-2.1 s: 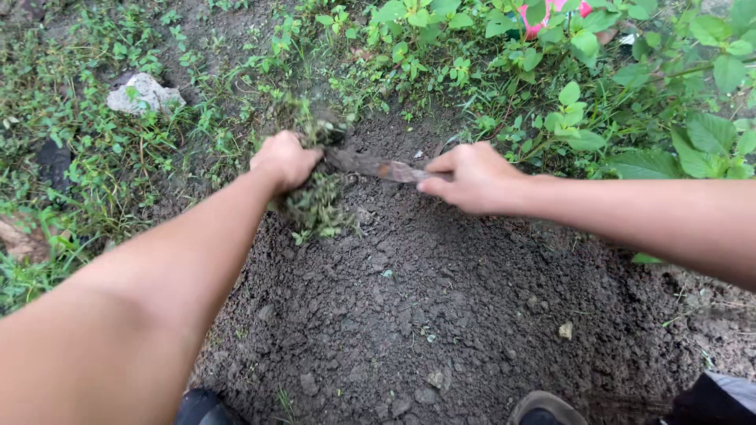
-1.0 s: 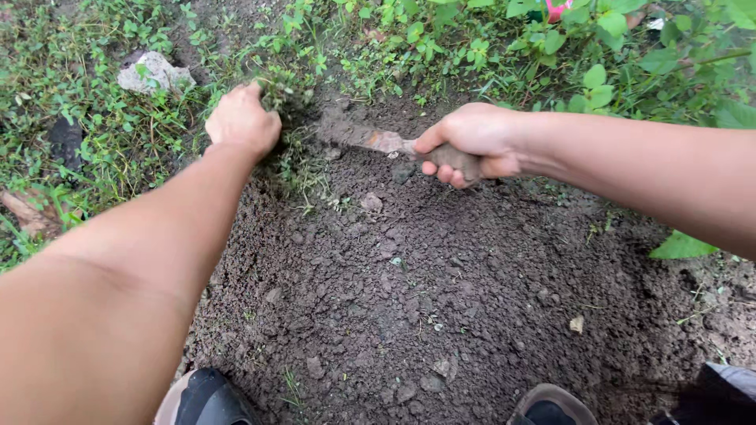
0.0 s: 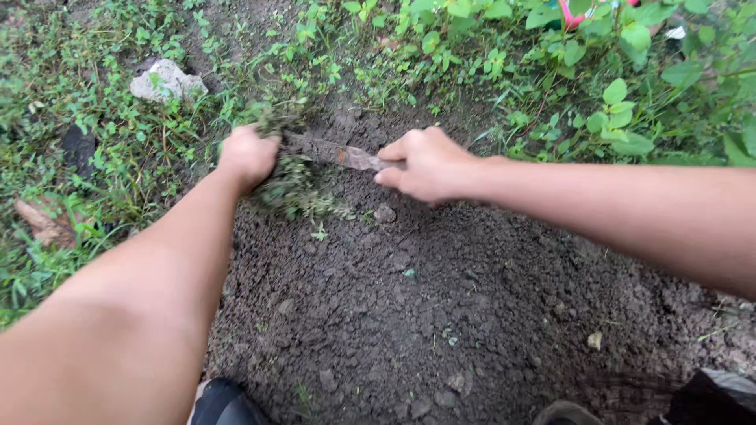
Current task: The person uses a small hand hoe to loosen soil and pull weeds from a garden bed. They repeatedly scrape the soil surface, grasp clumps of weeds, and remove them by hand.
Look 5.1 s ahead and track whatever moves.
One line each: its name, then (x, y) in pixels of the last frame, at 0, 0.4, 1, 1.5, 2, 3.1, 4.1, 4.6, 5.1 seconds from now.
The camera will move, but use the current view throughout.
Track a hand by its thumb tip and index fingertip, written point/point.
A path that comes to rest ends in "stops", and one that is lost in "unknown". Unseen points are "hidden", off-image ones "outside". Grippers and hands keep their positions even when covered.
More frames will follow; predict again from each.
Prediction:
rusty hand weeding blade: (366, 161) (392, 161) (356, 176) (385, 160) (405, 163) (373, 193) (387, 176) (355, 182) (351, 188)
clump of weeds: (286, 171) (279, 162) (303, 192) (310, 178) (291, 212) (273, 211) (257, 205) (276, 210) (256, 218)
left hand: (273, 137)/(261, 135) (274, 147)/(262, 128) (301, 125)/(296, 126) (308, 135)/(294, 130) (286, 187)/(290, 151) (269, 176)/(284, 139) (249, 177)/(248, 160) (259, 169)/(254, 163) (254, 184)/(258, 155)
right hand: (377, 178)/(377, 172) (407, 169)/(409, 179) (363, 183)/(365, 193) (400, 178)/(400, 175) (426, 172)/(425, 181) (392, 198)/(395, 208) (406, 179)/(405, 190) (373, 194)/(368, 191) (364, 193)/(369, 203)

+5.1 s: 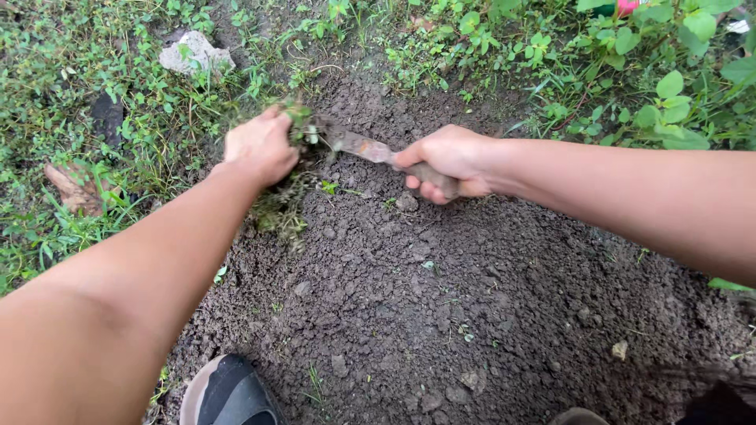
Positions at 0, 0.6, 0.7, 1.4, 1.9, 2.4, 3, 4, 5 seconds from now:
rusty hand weeding blade: (384, 155) (362, 140) (377, 139) (358, 167) (359, 170) (373, 152) (349, 181) (457, 137) (473, 154)
clump of weeds: (286, 183) (286, 163) (271, 151) (287, 193) (295, 180) (208, 186) (277, 202) (360, 203) (320, 213)
left hand: (286, 148)/(289, 119) (272, 119)/(264, 111) (247, 116)/(238, 105) (282, 129)/(268, 124) (290, 134)/(277, 129) (215, 149)/(195, 138) (277, 155)/(262, 153) (360, 173)/(357, 154) (324, 203)/(336, 140)
right hand: (397, 160)/(401, 172) (373, 156)/(375, 155) (389, 148)/(387, 152) (369, 170)/(371, 182) (365, 182)/(371, 196) (395, 160)/(389, 165) (362, 184)/(366, 196) (477, 149)/(475, 142) (495, 169)/(487, 169)

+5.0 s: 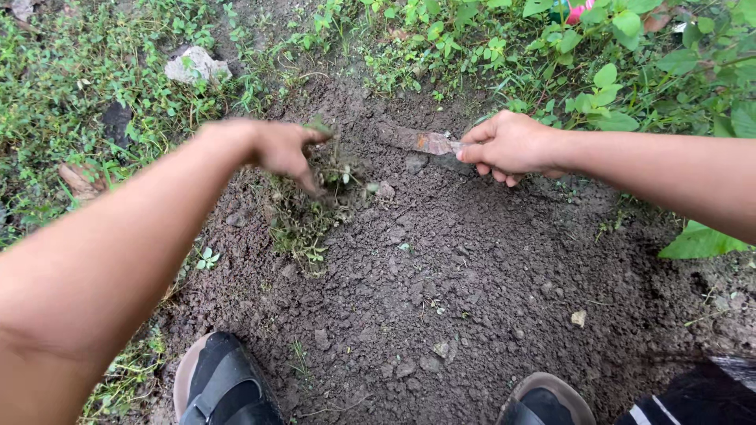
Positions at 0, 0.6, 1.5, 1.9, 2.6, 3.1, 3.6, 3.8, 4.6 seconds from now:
rusty hand weeding blade: (444, 145) (447, 146) (455, 145) (448, 146) (455, 151) (459, 149) (460, 148) (462, 148) (468, 137)
clump of weeds: (307, 201) (327, 206) (342, 166) (410, 236) (344, 165) (436, 220) (407, 208) (396, 179) (425, 211)
left hand: (311, 190)/(322, 135) (335, 234)/(350, 164) (333, 171)/(338, 129) (406, 243)/(402, 187) (346, 157)/(335, 127) (426, 213)/(409, 192) (420, 187)/(395, 183) (399, 167)/(389, 175) (411, 207)/(432, 174)
right hand: (463, 157)/(458, 159) (464, 157)/(459, 156) (470, 154)/(467, 157) (465, 157)/(464, 165) (472, 163)/(472, 172) (474, 161)/(476, 173) (477, 159)/(474, 164) (479, 158)/(476, 163) (485, 145)/(486, 154)

